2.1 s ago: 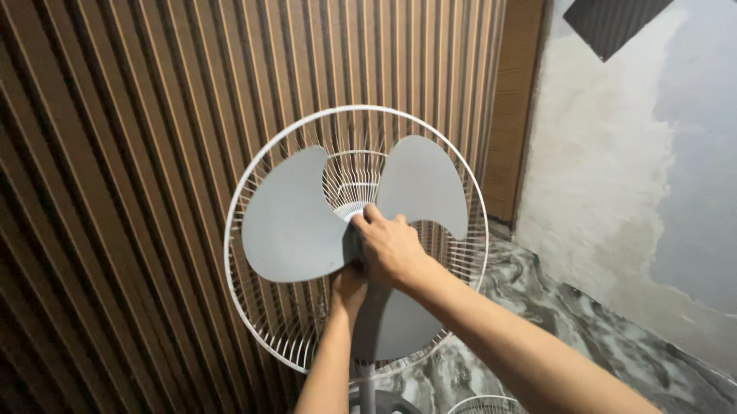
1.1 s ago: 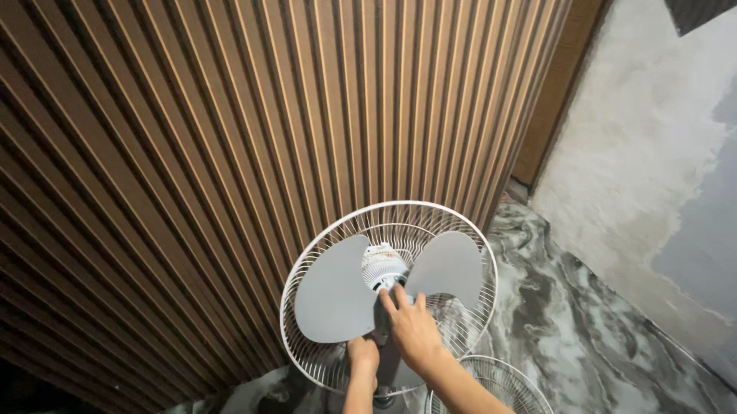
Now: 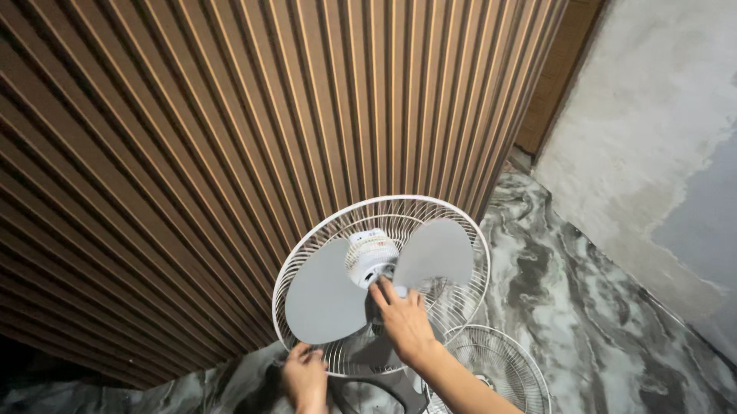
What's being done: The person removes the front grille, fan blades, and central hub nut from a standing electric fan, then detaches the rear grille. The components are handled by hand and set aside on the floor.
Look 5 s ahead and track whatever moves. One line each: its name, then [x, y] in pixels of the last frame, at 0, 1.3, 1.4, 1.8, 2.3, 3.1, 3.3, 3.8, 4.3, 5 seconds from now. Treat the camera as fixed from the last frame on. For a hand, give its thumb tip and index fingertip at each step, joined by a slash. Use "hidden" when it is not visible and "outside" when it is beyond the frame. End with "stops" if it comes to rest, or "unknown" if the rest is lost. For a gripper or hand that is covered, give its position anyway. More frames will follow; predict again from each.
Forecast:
grey three-blade fan propeller: [380, 304] [385, 317] [384, 315] [385, 306] [393, 318] [394, 321] [397, 322] [414, 350] [433, 338] [435, 340]
left hand: [316, 352]/[313, 346] [369, 316]/[367, 300] [367, 315]/[366, 300] [359, 289]/[357, 286] [384, 302]/[384, 303] [378, 269]/[384, 278] [388, 252]/[396, 261] [380, 264]/[390, 273] [365, 282]/[377, 288] [356, 289]/[370, 288]
right hand: [399, 324]/[373, 283] [408, 350]/[404, 313] [404, 342]/[405, 306] [379, 327]/[399, 291] [386, 347]/[408, 296] [388, 351]/[405, 301] [389, 350]/[408, 304] [400, 383]/[423, 337] [417, 367]/[443, 320] [424, 370]/[446, 317]

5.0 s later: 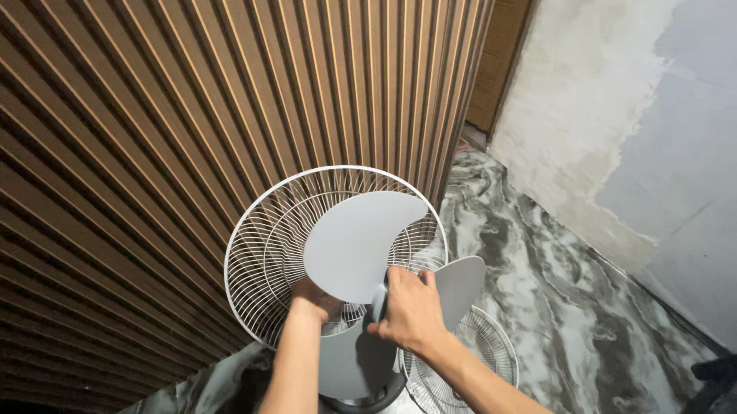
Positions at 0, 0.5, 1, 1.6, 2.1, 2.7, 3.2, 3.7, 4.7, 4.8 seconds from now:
grey three-blade fan propeller: [382, 301] [410, 296] [535, 269] [689, 287] [624, 294] [503, 342] [479, 365] [475, 370] [471, 368] [468, 365]
left hand: [317, 266]/[332, 264] [309, 247]/[294, 228] [440, 305]/[392, 290] [592, 341]/[564, 308] [559, 349]/[537, 328] [440, 389]/[433, 371] outside/[415, 398] [434, 397]/[429, 380] [441, 397]/[437, 381] [442, 399]/[438, 382]
right hand: [372, 329]/[391, 279] [387, 309]/[420, 267] [489, 250]/[497, 274] [593, 293]/[580, 313] [568, 346]/[561, 351] [499, 380]/[499, 377] [482, 396]/[486, 392] [473, 401]/[475, 397] [470, 400]/[471, 386] [469, 397]/[470, 385]

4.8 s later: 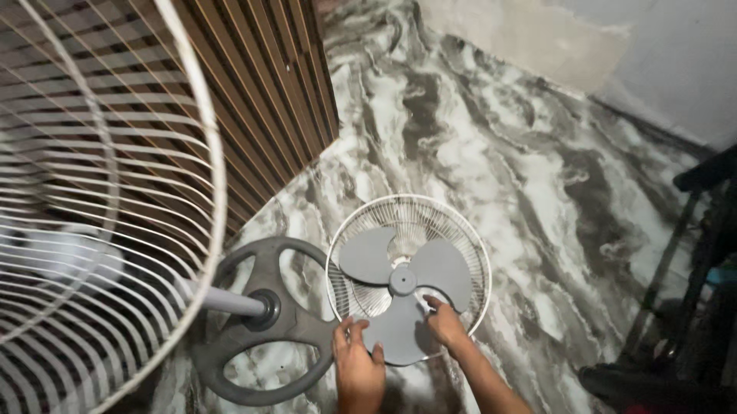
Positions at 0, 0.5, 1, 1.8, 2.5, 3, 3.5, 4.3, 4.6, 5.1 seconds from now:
left hand: [378, 347]/[366, 323] [379, 341]/[363, 319] [5, 238]/outside unknown
right hand: [428, 315]/[426, 297] [405, 325]/[394, 301] unknown

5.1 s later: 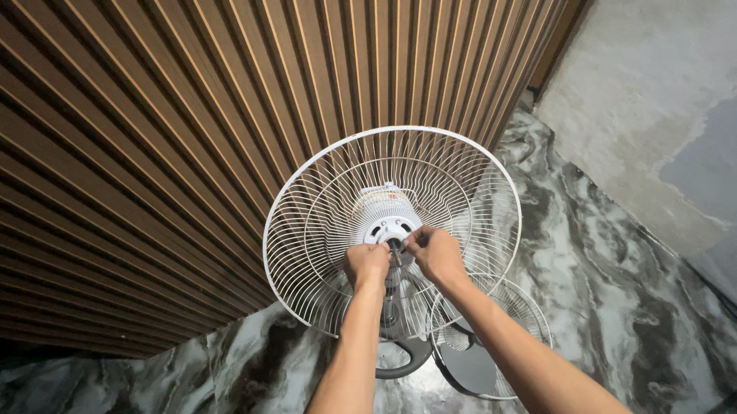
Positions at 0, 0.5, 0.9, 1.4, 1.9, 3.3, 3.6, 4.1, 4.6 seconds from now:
left hand: [387, 246]/[388, 253] [385, 239]/[391, 242] [368, 239]/[387, 254] [370, 221]/[365, 204] [351, 174]/[328, 124] [330, 161]/[335, 158] stops
right hand: [407, 242]/[412, 244] [406, 241]/[407, 233] [397, 233]/[411, 233] [387, 225]/[413, 225] [387, 229]/[414, 243] [387, 231]/[408, 250] stops

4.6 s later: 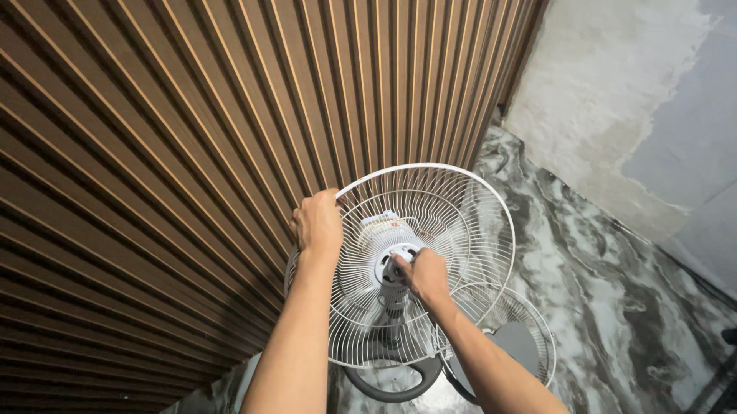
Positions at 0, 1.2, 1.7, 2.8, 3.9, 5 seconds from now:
right hand: [391, 258]/[415, 275] [417, 255]/[397, 276] [421, 252]/[400, 275] [397, 252]/[392, 271] [395, 251]/[393, 268] [394, 247]/[391, 256]

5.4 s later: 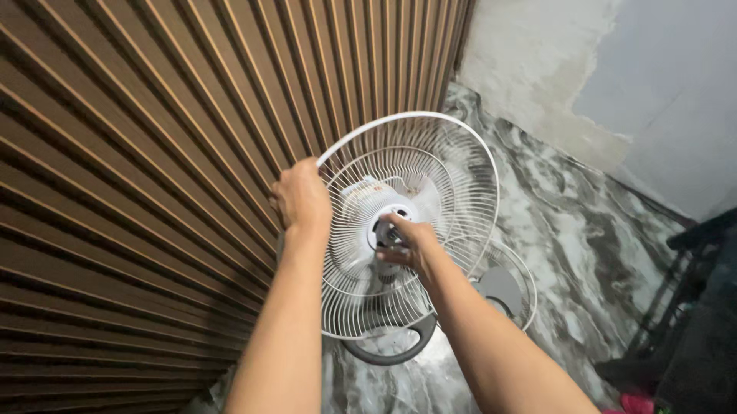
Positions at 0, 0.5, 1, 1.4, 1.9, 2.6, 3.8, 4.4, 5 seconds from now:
left hand: [308, 170]/[319, 164] [312, 176]/[322, 170] [305, 176]/[313, 163] [307, 172]/[316, 163] [305, 166]/[314, 167] [300, 159]/[308, 155] [292, 155]/[300, 148] [300, 167]/[299, 148] [380, 233]/[383, 216]
right hand: [386, 217]/[392, 227] [387, 218]/[393, 221] [387, 215]/[393, 220] [389, 214]/[393, 222] [386, 210]/[391, 218] [384, 244]/[398, 210] [379, 238]/[389, 207] [380, 246]/[382, 212] [437, 152]/[456, 105]

